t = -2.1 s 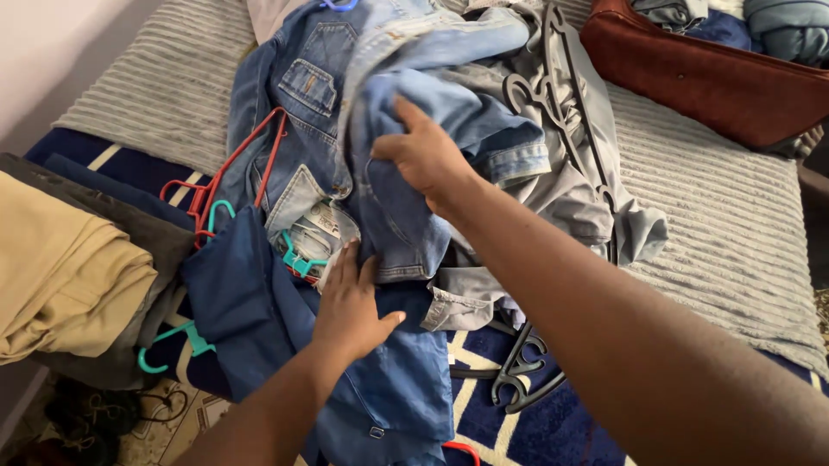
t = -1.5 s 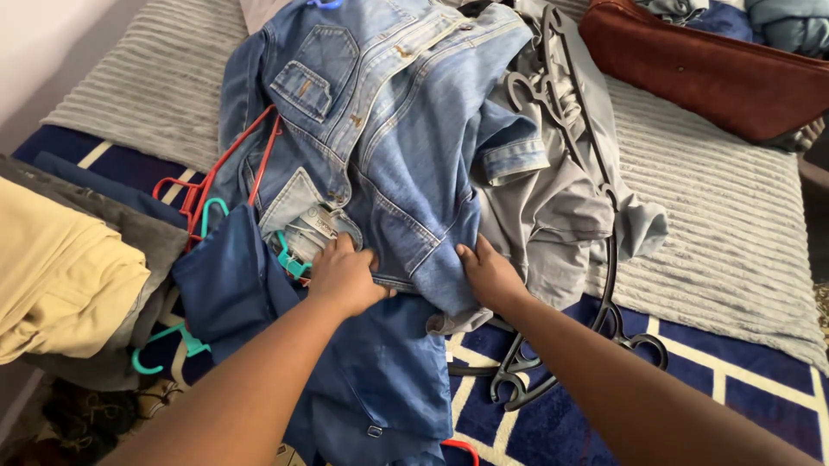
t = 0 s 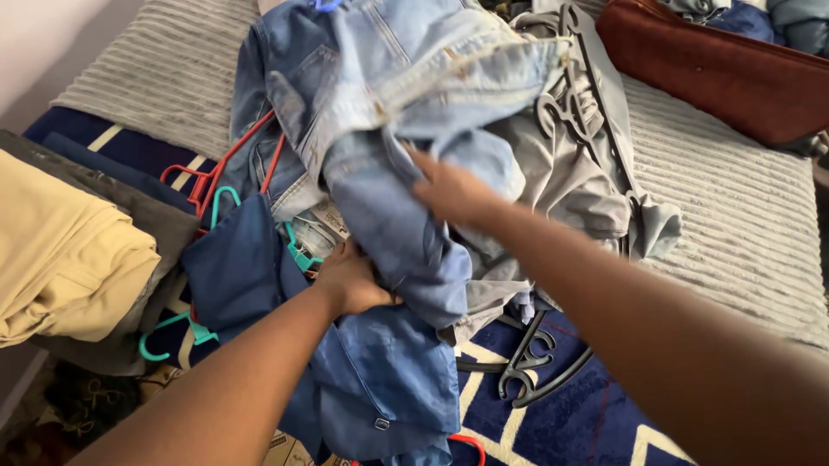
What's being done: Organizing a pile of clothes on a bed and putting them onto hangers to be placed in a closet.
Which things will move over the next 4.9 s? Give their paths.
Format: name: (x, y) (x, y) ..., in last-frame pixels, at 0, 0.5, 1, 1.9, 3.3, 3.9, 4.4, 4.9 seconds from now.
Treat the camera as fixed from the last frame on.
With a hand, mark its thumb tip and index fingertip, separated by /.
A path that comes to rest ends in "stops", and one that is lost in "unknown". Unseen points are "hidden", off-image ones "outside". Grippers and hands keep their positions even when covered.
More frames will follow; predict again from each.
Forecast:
light blue denim jacket: (382, 136) (387, 146) (402, 143) (271, 197) (260, 224) (257, 233) (289, 238) (291, 240)
light grey quilted zip vest: (276, 14) (276, 14) (276, 14) (276, 14) (276, 14) (361, 122) (472, 80) (484, 118)
red plastic hanger: hidden hidden hidden hidden hidden hidden (449, 187) (468, 222)
left hand: (399, 306)/(385, 253) (357, 191)/(309, 170) (390, 135)/(383, 122) (326, 254)/(246, 240) (362, 256)/(370, 253) (367, 261)/(374, 263) (368, 275)/(364, 275) (438, 265)/(439, 239)
right hand: (420, 189)/(411, 143) (454, 281)/(445, 233) (451, 254)/(437, 233) (510, 252)/(533, 189) (416, 263)/(428, 269) (405, 203)/(430, 205) (609, 66)/(610, 61) (562, 191)/(610, 163)

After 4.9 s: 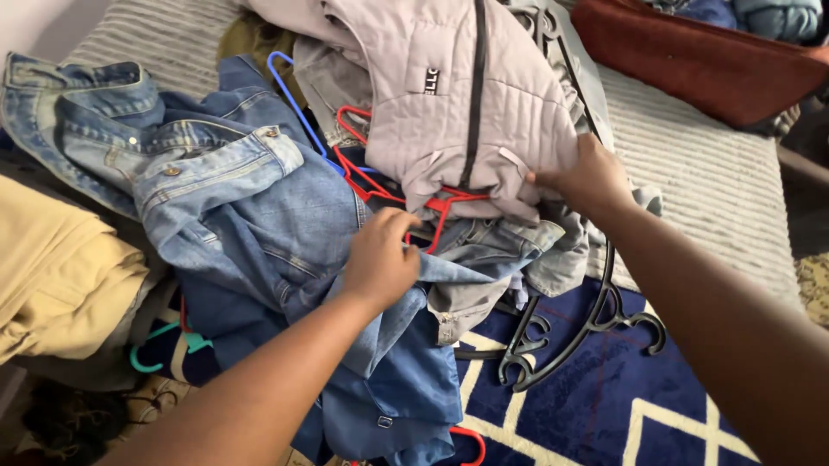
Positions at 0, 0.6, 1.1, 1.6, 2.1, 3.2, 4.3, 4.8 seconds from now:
light blue denim jacket: (259, 214) (181, 185) stops
light grey quilted zip vest: (453, 104) (490, 117) (458, 124) (439, 127) (414, 138) (343, 176) (303, 171) (299, 176)
red plastic hanger: (444, 207) (392, 200) (382, 205) (366, 207) (343, 210) (329, 237) (284, 234) (304, 242)
left hand: (413, 247)/(414, 221) (417, 219)/(411, 229) (395, 212)/(397, 207) (381, 194)/(392, 186) (288, 206)/(302, 215) (273, 241)/(298, 260) (222, 233)/(246, 249) (245, 260)/(267, 281)
right hand: (532, 174)/(578, 146) (583, 159)/(555, 159) (512, 207)/(508, 205) (497, 220)/(488, 232) (482, 222)/(473, 225) (439, 240)/(441, 219) (431, 238)/(428, 233) (436, 254)/(455, 209)

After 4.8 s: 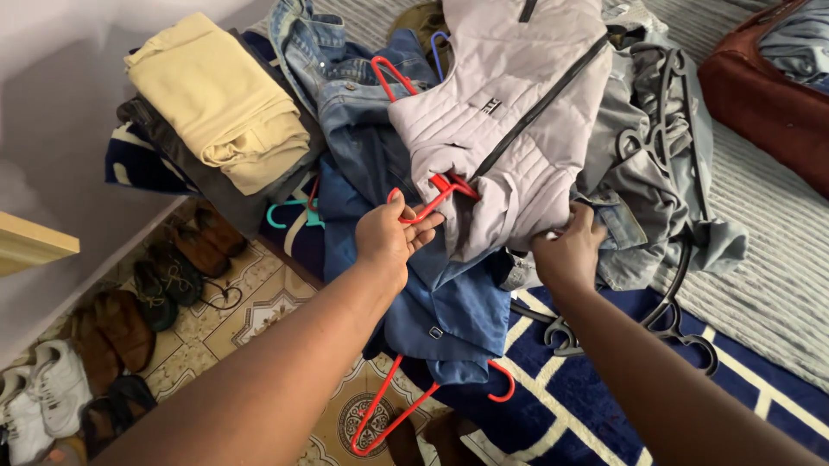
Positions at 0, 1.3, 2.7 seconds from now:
light grey quilted zip vest: (505, 123) (502, 100) (429, 210)
red plastic hanger: (443, 192) (396, 155) (211, 97)
left hand: (394, 190)/(405, 212) (449, 182)/(443, 179) (221, 204)/(222, 161)
right hand: (541, 239)/(568, 207) (484, 285)/(502, 283) (442, 286)/(432, 270)

